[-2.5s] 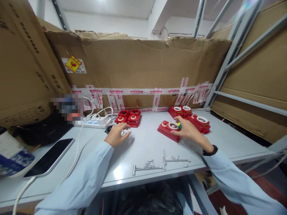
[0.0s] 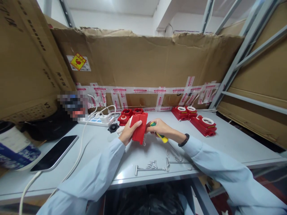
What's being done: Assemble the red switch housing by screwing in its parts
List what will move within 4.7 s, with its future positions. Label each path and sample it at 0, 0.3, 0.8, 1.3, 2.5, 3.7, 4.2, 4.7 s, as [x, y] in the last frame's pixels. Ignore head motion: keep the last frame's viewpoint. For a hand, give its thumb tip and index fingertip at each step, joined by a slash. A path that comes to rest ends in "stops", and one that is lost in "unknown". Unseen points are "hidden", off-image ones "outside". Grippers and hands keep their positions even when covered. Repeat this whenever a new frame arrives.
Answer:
red switch housing with white ring: [139, 128] [135, 125] [136, 126] [139, 129] [144, 143] stops
green and yellow screwdriver: [161, 136] [163, 133] [182, 136] [180, 151] [159, 119] [155, 118] stops
silver metal bolt: hidden [148, 128] [173, 133] hidden hidden hidden hidden hidden
left hand: [141, 121]/[140, 118] [137, 117]/[136, 116] [139, 120]/[135, 115] [143, 125]/[137, 116] [150, 149]/[150, 127] stops
right hand: [146, 130]/[145, 131] [150, 125]/[151, 127] [181, 140]/[180, 142] [180, 156]/[176, 154] [162, 105]/[161, 111] [150, 112]/[157, 111] [151, 111]/[155, 108] [152, 116]/[147, 110]

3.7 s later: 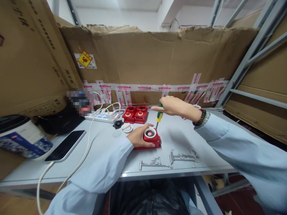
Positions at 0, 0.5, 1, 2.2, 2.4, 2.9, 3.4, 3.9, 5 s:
green and yellow screwdriver: [159, 116] [159, 117] [158, 117] [158, 117] [157, 115] [160, 115] [159, 115] [162, 113] [159, 129]
right hand: [154, 109]/[162, 109] [155, 109]/[159, 106] [156, 113]/[152, 108] [155, 112]/[153, 109] [154, 113]/[155, 108] [159, 116]/[155, 107] [157, 113]/[156, 106] [160, 110]/[159, 100] [157, 131]/[156, 130]

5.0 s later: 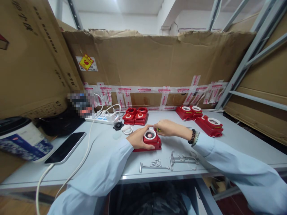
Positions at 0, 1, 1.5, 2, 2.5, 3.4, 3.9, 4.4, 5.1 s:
green and yellow screwdriver: [159, 130] [161, 126] [159, 128] [160, 128] [162, 128] [160, 127] [155, 122] [160, 117] [173, 123]
left hand: [154, 148]/[155, 127] [155, 149]/[155, 125] [154, 149]/[154, 125] [154, 149]/[154, 125] [155, 149]/[155, 125] [154, 149]/[154, 125] [149, 129]/[148, 126] [141, 143]/[139, 145] [150, 148]/[151, 127]
right hand: [157, 132]/[156, 132] [158, 132]/[155, 132] [158, 133]/[155, 133] [157, 133]/[155, 133] [158, 133]/[154, 132] [158, 133]/[156, 133] [149, 127]/[148, 129] [150, 118]/[149, 120] [173, 99]/[174, 112]

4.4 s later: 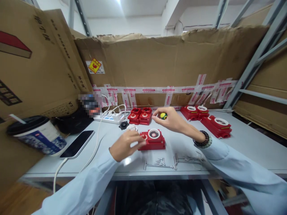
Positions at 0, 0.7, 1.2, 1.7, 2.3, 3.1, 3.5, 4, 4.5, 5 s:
green and yellow screwdriver: [164, 116] [176, 122] [169, 126] [171, 126] [169, 126] [166, 127] [166, 126] [165, 126] [168, 128] [167, 125]
left hand: [145, 142]/[144, 144] [154, 147]/[155, 127] [156, 147]/[158, 130] stops
right hand: [154, 117]/[153, 120] [177, 98]/[178, 112] [172, 103]/[173, 115] [173, 105]/[174, 116] [169, 109]/[170, 115] [164, 122]/[165, 120] [167, 123]/[158, 118] [162, 121]/[158, 115] [163, 125]/[161, 112] [163, 120]/[161, 114]

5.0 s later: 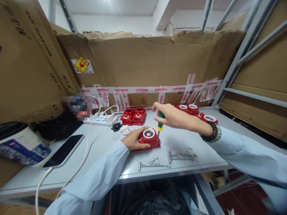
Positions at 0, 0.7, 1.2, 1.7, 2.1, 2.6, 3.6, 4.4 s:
green and yellow screwdriver: [160, 124] [161, 126] [161, 124] [162, 121] [172, 141] [170, 142] [163, 137] [172, 148]
right hand: [156, 119]/[154, 113] [159, 123]/[158, 115] [163, 126]/[158, 116] [158, 113]/[158, 105] [157, 141]/[159, 139] [157, 141]/[159, 140] [157, 140]/[159, 140] [161, 148]/[161, 149]

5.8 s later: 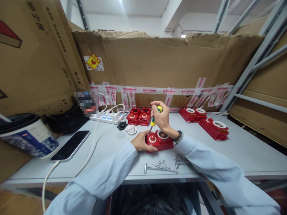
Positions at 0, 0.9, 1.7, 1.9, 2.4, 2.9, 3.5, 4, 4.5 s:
right hand: [153, 105]/[151, 105] [152, 105]/[150, 106] [145, 115]/[146, 110] [148, 122]/[145, 115] [147, 117]/[148, 111] [149, 117]/[145, 112] [147, 115]/[147, 107] [150, 119]/[147, 110] [150, 113]/[147, 110]

